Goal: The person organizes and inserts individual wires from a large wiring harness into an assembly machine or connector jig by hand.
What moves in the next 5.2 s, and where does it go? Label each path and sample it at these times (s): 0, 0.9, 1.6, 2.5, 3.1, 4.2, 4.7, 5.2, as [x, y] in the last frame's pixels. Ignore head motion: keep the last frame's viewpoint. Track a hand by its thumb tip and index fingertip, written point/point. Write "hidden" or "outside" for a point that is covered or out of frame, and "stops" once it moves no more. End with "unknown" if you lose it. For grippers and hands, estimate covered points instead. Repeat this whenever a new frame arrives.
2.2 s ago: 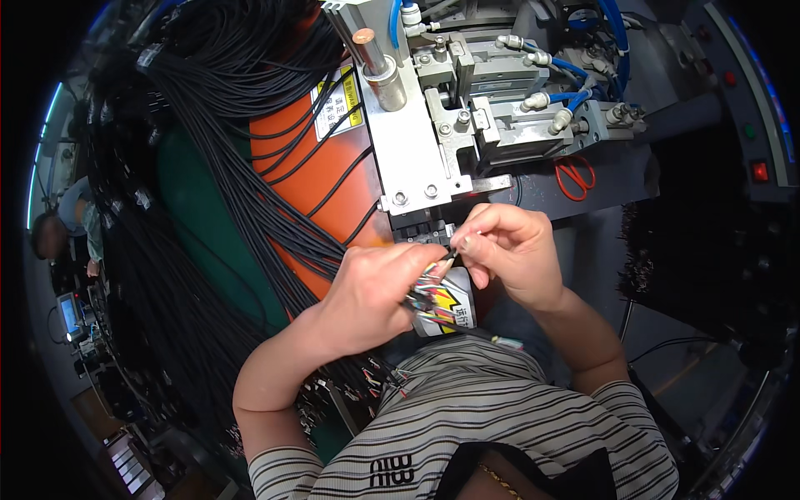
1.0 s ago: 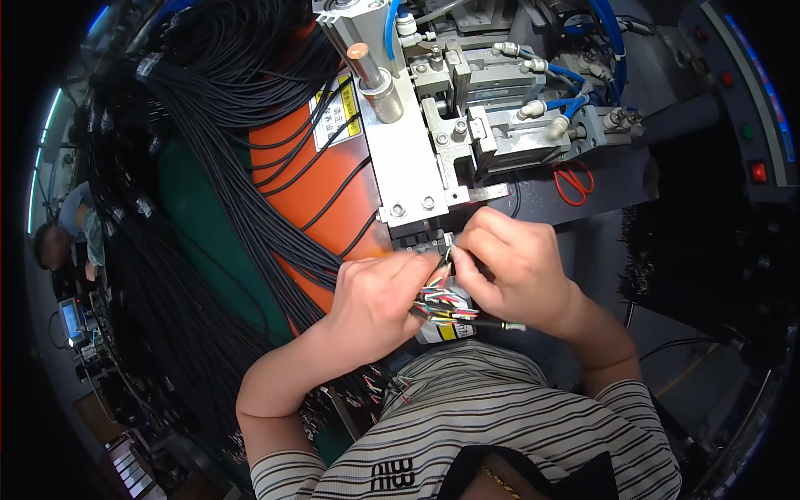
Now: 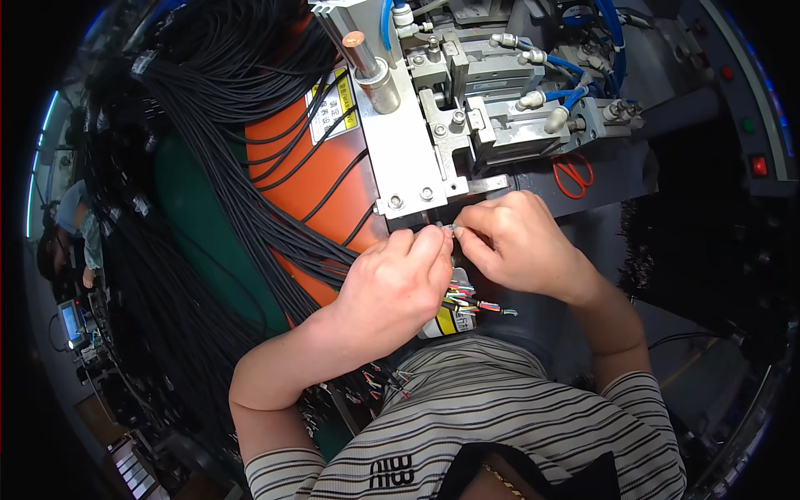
bundle of black cables with colored wire ends: [446, 299] [416, 295] [407, 317] [433, 312] [424, 304] [413, 305] [388, 301] [436, 304]
black cable with colored wire ends: [448, 231] [431, 235] hidden hidden hidden hidden hidden hidden
black cable with colored wire ends: hidden hidden [427, 265] [446, 251] [441, 247] [438, 239] [438, 251] [443, 233]
left hand: [429, 266]/[438, 237] [394, 280]/[417, 239] [420, 282]/[410, 265] [425, 276]/[446, 248] [440, 270]/[432, 253] [424, 275]/[430, 232] [428, 298]/[429, 244] [419, 280]/[440, 235]
right hand: [462, 233]/[466, 232] [460, 229]/[459, 224] [449, 240]/[429, 233] [449, 254]/[442, 247] [464, 240]/[440, 233] [458, 244]/[460, 243] [462, 250]/[446, 246] [462, 236]/[469, 231]

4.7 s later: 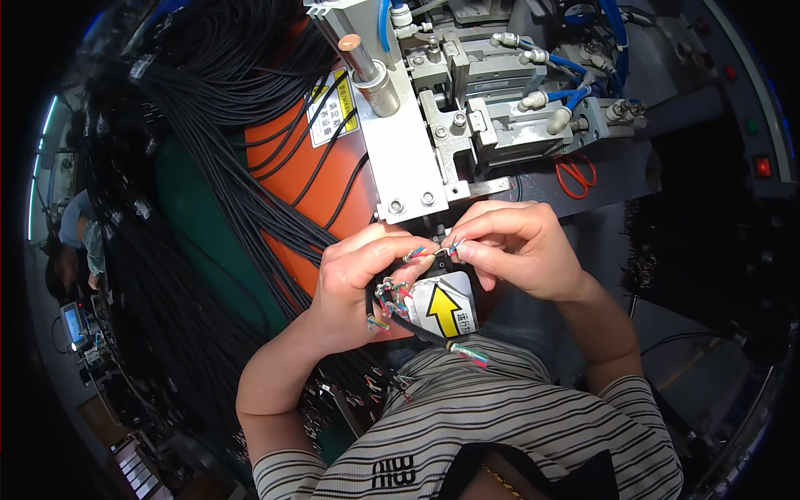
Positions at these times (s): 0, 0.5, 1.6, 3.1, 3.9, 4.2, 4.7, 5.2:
bundle of black cables with colored wire ends: [390, 304] [438, 305] [449, 303] [418, 310] [409, 303] [415, 300] [438, 309] [451, 305]
black cable with colored wire ends: [440, 252] [444, 234] [445, 231] hidden hidden hidden hidden hidden
black cable with colored wire ends: hidden hidden hidden [429, 248] [436, 247] [440, 254] [445, 235] [445, 231]
left hand: [431, 300]/[431, 246] [421, 281]/[441, 237] [430, 274]/[444, 236] [437, 263]/[430, 257] [437, 268]/[431, 260] [437, 279]/[430, 270] [425, 274]/[441, 237] [431, 271]/[446, 235]
right hand: [464, 252]/[448, 248] [464, 237]/[471, 232] [463, 232]/[469, 228] [443, 270]/[429, 234] [464, 252]/[435, 238] [454, 252]/[437, 247] [463, 243]/[474, 244] [467, 234]/[467, 231]

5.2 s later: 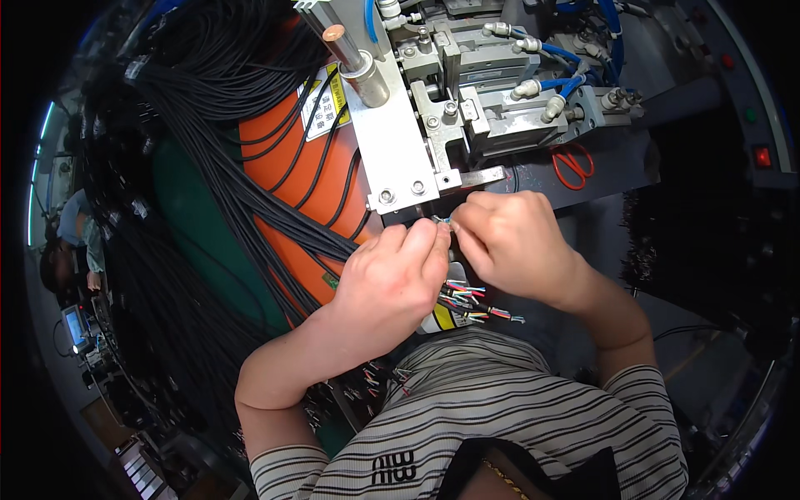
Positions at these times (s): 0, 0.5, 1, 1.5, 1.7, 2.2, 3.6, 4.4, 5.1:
bundle of black cables with colored wire ends: [448, 297] [405, 301] [410, 300] [435, 301] [435, 298] [423, 293] [450, 298] [393, 288] [414, 314]
black cable with colored wire ends: [441, 222] [424, 231] hidden hidden hidden hidden hidden hidden hidden
black cable with colored wire ends: hidden hidden [429, 242] [446, 240] [447, 241] [435, 240] [442, 222] [412, 218] hidden
left hand: [427, 264]/[441, 227] [368, 270]/[391, 237] [416, 264]/[414, 242] [421, 266]/[429, 238] [430, 268]/[437, 241] [438, 255]/[430, 246] [427, 265]/[439, 229] [368, 266]/[379, 234] [416, 278]/[407, 254]
right hand: [463, 226]/[464, 223] [461, 224]/[462, 223] [448, 249]/[438, 236] [460, 228]/[447, 228] [448, 243]/[445, 227] [457, 242]/[434, 225] [461, 229]/[464, 221] [451, 224]/[453, 205] [440, 254]/[422, 227]

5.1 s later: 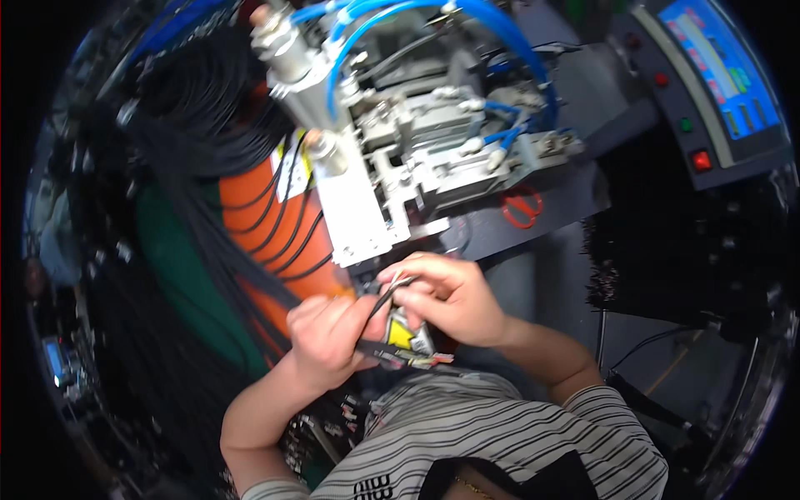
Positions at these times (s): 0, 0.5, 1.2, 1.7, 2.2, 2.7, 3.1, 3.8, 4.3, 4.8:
bundle of black cables with colored wire ends: [381, 351] [393, 343] [377, 339] [364, 332] [355, 322] [399, 336] [405, 340] stops
black cable with colored wire ends: [382, 297] [403, 295] [393, 289] [393, 289] [390, 287] [401, 277] stops
left hand: [381, 321]/[371, 300] [397, 307]/[397, 289] [395, 305]/[391, 298] [393, 302]/[392, 302] [382, 304]/[381, 314] [393, 319]/[394, 286] [391, 328]/[403, 279] [389, 309]/[397, 277] [388, 311]/[398, 278] [391, 323]/[404, 273]
right hand: [399, 298]/[381, 276] [409, 288]/[401, 286] [414, 283]/[389, 281] [412, 290]/[389, 281] [407, 288]/[389, 283] [416, 277]/[424, 274] [416, 280]/[419, 274] [417, 279]/[413, 270] stops

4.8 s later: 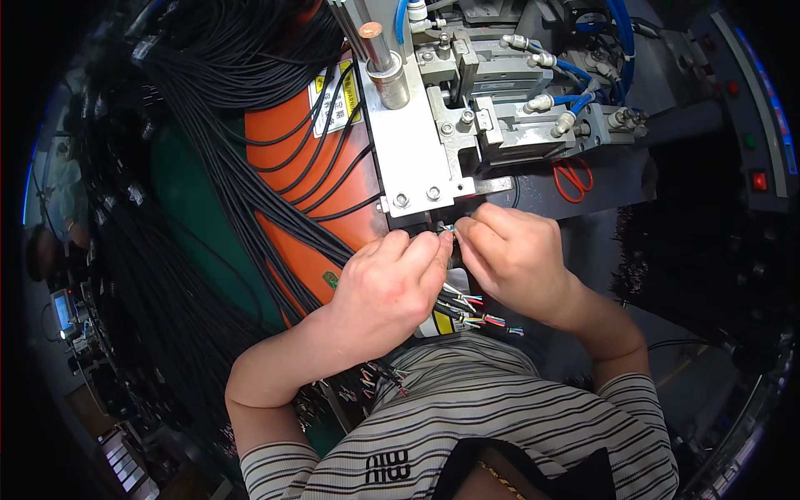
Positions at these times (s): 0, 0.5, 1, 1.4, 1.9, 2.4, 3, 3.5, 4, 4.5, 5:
bundle of black cables with colored wire ends: [448, 305] [442, 294] [409, 289] [418, 299] [427, 300] [398, 289] [398, 268] [433, 299] [440, 305] [439, 294] [375, 297]
black cable with colored wire ends: hidden hidden [431, 273] [450, 249] [445, 247] [443, 246] [442, 250] [446, 232] [443, 230] [440, 226] [404, 226]
left hand: [427, 285]/[450, 231] [423, 267]/[435, 234] [401, 255]/[404, 225] [433, 264]/[435, 247] [440, 264]/[440, 248] [432, 262]/[435, 264] [432, 269]/[431, 283] [413, 275]/[437, 236] [416, 279]/[442, 238] [415, 275]/[448, 232] [364, 260]/[375, 236]
right hand: [464, 242]/[462, 227] [462, 226]/[464, 222] [451, 271]/[435, 251] [466, 238]/[450, 238] [451, 248]/[439, 227] [461, 245]/[436, 240] [459, 246]/[439, 240] [461, 237]/[477, 241] [460, 241]/[464, 234] [461, 231]/[463, 222] [448, 231]/[454, 223]

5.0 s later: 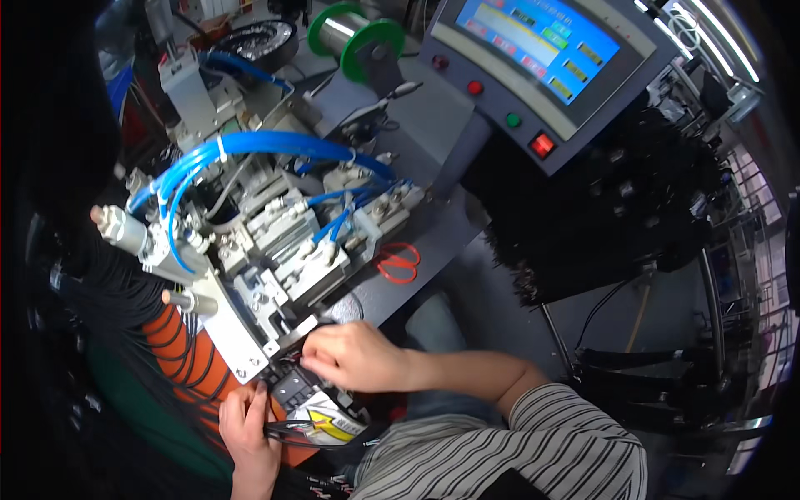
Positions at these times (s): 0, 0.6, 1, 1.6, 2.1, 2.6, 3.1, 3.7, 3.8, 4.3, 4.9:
bundle of black cables with colored wire ends: [288, 430] [297, 409] [296, 414] [326, 413] [301, 412] [315, 415] [319, 413] [329, 411] [327, 411] [328, 412] [287, 415]
black cable with colored wire ends: hidden [299, 381] [299, 374] [305, 381] [299, 379] [309, 380] [304, 366] [306, 361] [301, 363] [303, 363] hidden
left hand: [267, 407]/[262, 387] [298, 408]/[291, 380] [302, 395]/[294, 384] [312, 397]/[301, 393] [305, 402]/[297, 401] [315, 404]/[302, 380] [303, 401]/[297, 369] [306, 396]/[301, 373] [304, 395]/[299, 372] [305, 396]/[300, 371] [279, 396]/[269, 381]
right hand: [307, 363]/[309, 356] [311, 374]/[298, 370] [310, 364]/[298, 355] [304, 383]/[300, 378] [308, 371]/[294, 375] [318, 366]/[317, 364] [319, 364]/[327, 362] [322, 362]/[320, 354] [315, 363]/[307, 354] [319, 358]/[313, 352] [316, 402]/[291, 390]

